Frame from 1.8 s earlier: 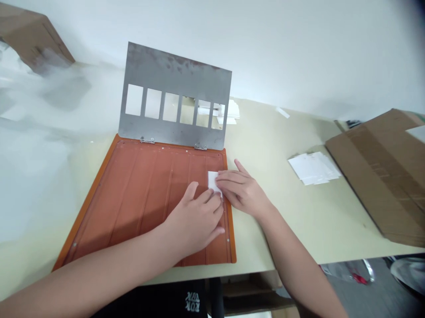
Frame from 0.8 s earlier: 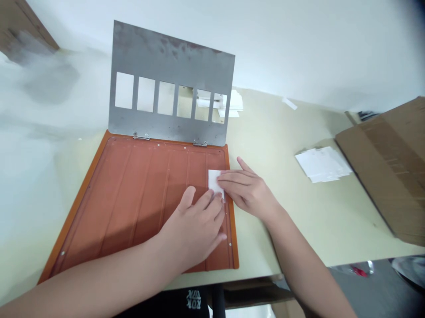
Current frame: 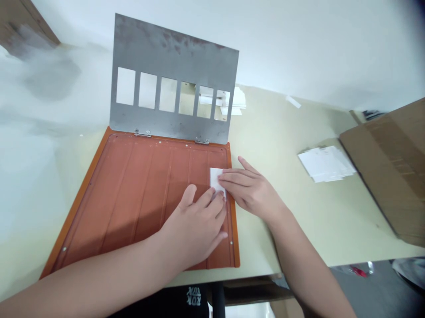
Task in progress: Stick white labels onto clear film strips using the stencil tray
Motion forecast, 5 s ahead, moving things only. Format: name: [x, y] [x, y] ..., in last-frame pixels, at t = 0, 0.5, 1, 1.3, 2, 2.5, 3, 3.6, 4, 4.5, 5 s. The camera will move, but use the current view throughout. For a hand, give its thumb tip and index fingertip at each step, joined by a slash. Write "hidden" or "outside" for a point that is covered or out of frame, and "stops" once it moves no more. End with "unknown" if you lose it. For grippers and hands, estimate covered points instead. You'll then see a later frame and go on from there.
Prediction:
small white label paper: [216, 179] [217, 180] [217, 179] [217, 179] [216, 180] [217, 179] [216, 179] [216, 179] [214, 176] [296, 156] hidden
left hand: [229, 225]/[224, 202] [225, 227]/[223, 199] [228, 232]/[222, 201] [228, 234]/[223, 202] [228, 235]/[223, 202] [228, 233]/[223, 202] [228, 230]/[222, 205] [224, 235]/[218, 206] [225, 227]/[217, 201] [228, 220]/[224, 195] [205, 258]/[234, 183]
right hand: [230, 184]/[220, 184] [229, 183]/[221, 183] [230, 184]/[218, 185] [230, 184]/[218, 184] [230, 184]/[217, 185] [230, 184]/[217, 185] [232, 189]/[223, 193] [222, 182]/[221, 171] [215, 175]/[220, 171] [294, 153]/[295, 147] [181, 144]/[149, 109]

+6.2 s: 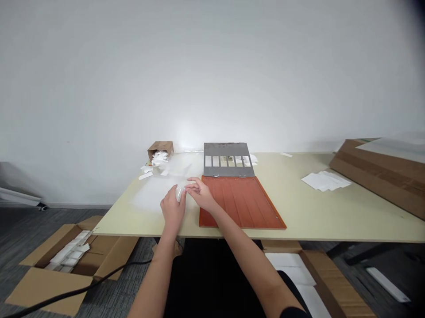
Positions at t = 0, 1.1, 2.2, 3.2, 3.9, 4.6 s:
clear film backing sheet: [163, 191] [167, 193] [168, 194] [185, 189] [228, 187] [237, 183]
frosted film strip: hidden hidden hidden hidden [247, 185] [261, 191]
left hand: [183, 192]/[176, 186] [194, 194]/[189, 188] [193, 194]/[188, 189] [200, 187]/[191, 174] [239, 160]/[236, 166] [244, 143]/[242, 148]
right hand: [187, 190]/[186, 182] [197, 192]/[193, 191] [195, 193]/[192, 193] [207, 179]/[205, 180] [253, 183]/[252, 184] [273, 214]/[265, 213]

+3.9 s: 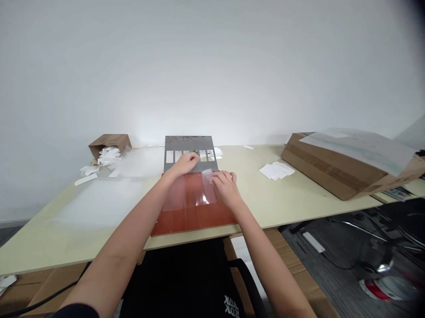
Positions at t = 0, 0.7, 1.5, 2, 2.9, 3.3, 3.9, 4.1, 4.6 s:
clear film backing sheet: [186, 188] [197, 182] [144, 150] [141, 159] [136, 176] [133, 178] hidden hidden hidden
frosted film strip: [208, 184] [222, 188] [220, 195] [220, 191] stops
clear film sheet with frosted strips: hidden hidden hidden hidden hidden hidden [104, 203] [106, 203] [114, 199]
left hand: [199, 158]/[196, 164] [205, 138]/[204, 144] [139, 121]/[138, 123] unknown
right hand: [212, 182]/[212, 182] [231, 212]/[224, 211] [222, 209]/[222, 204] [217, 210]/[221, 200] [217, 214]/[222, 202] [217, 216]/[222, 203] [196, 216]/[196, 205] [185, 216]/[184, 207] [150, 201]/[148, 207]

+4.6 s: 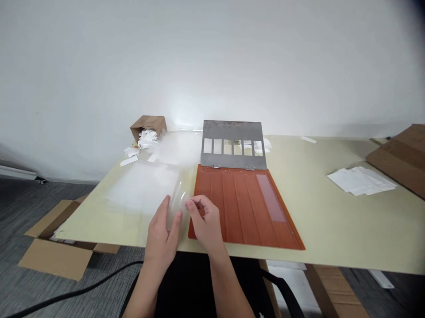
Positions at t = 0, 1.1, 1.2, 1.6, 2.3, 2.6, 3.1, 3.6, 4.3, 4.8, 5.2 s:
clear film sheet with frosted strips: [151, 191] [157, 188] [160, 187] [185, 184] [209, 188] [210, 188] [211, 188] [211, 190] stops
frosted film strip: hidden hidden hidden hidden [224, 201] [226, 201] [228, 201] [228, 198] [232, 196] [237, 196] [238, 194]
left hand: [178, 214]/[170, 194] [190, 210]/[189, 213] [194, 209]/[194, 214] [215, 208]/[217, 212] [219, 207]/[221, 204] [216, 207]/[219, 205] [214, 206]/[216, 201] [221, 220]/[225, 204] [229, 220]/[219, 202] [229, 219]/[219, 201] [226, 218]/[214, 199]
right hand: [189, 201]/[186, 206] [194, 218]/[192, 215] [199, 218]/[195, 215] [225, 217]/[216, 212] [236, 211]/[228, 213] [237, 210]/[230, 211] [238, 209]/[231, 211] [241, 209]/[232, 211] [248, 208]/[241, 210] [255, 209]/[248, 211] [257, 210]/[250, 212]

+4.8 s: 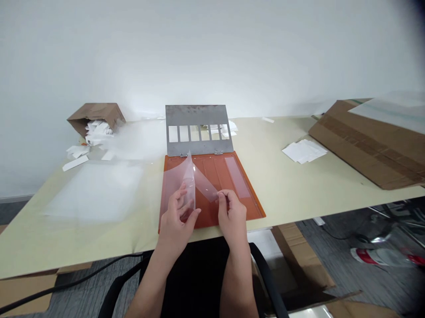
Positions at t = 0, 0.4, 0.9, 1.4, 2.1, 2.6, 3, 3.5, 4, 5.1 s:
clear film sheet with frosted strips: [177, 185] [178, 186] [179, 183] [186, 184] [197, 181] [194, 182] [192, 180] [189, 178] stops
frosted film strip: [205, 184] [206, 181] [209, 179] [218, 177] [228, 177] [226, 179] stops
left hand: [197, 209]/[186, 193] [194, 208]/[181, 192] [196, 206]/[179, 189] [207, 199]/[189, 183] [221, 191]/[202, 175] [221, 191]/[201, 176] [216, 191]/[196, 178] [203, 194]/[187, 182] [195, 196]/[184, 183] [200, 200]/[193, 193]
right hand: [222, 194]/[216, 197] [223, 194]/[218, 197] [228, 194]/[223, 198] [235, 196]/[231, 198] [241, 200]/[237, 202] [242, 200]/[238, 203] [242, 201]/[239, 197] [232, 199]/[232, 197] [229, 197]/[229, 194] [204, 208]/[205, 201]

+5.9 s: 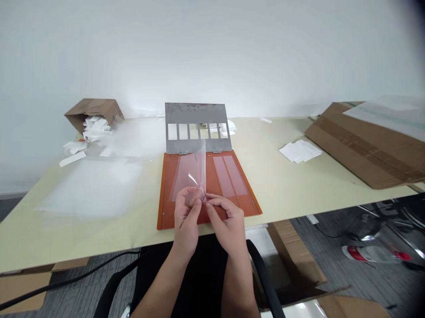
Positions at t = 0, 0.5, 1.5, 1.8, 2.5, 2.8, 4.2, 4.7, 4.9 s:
frosted film strip: hidden hidden [207, 188] [205, 188] [205, 186] [206, 185] [211, 177] stops
left hand: [202, 198]/[194, 192] [202, 200]/[195, 193] [210, 210]/[202, 192] [206, 210]/[198, 190] [203, 208]/[189, 188] [201, 208]/[187, 189] [204, 202]/[185, 183] stops
right hand: [209, 205]/[204, 206] [207, 206]/[208, 202] [214, 202]/[211, 204] [215, 199]/[211, 201] [218, 195]/[213, 200] [219, 194]/[214, 200] [227, 197]/[223, 201] stops

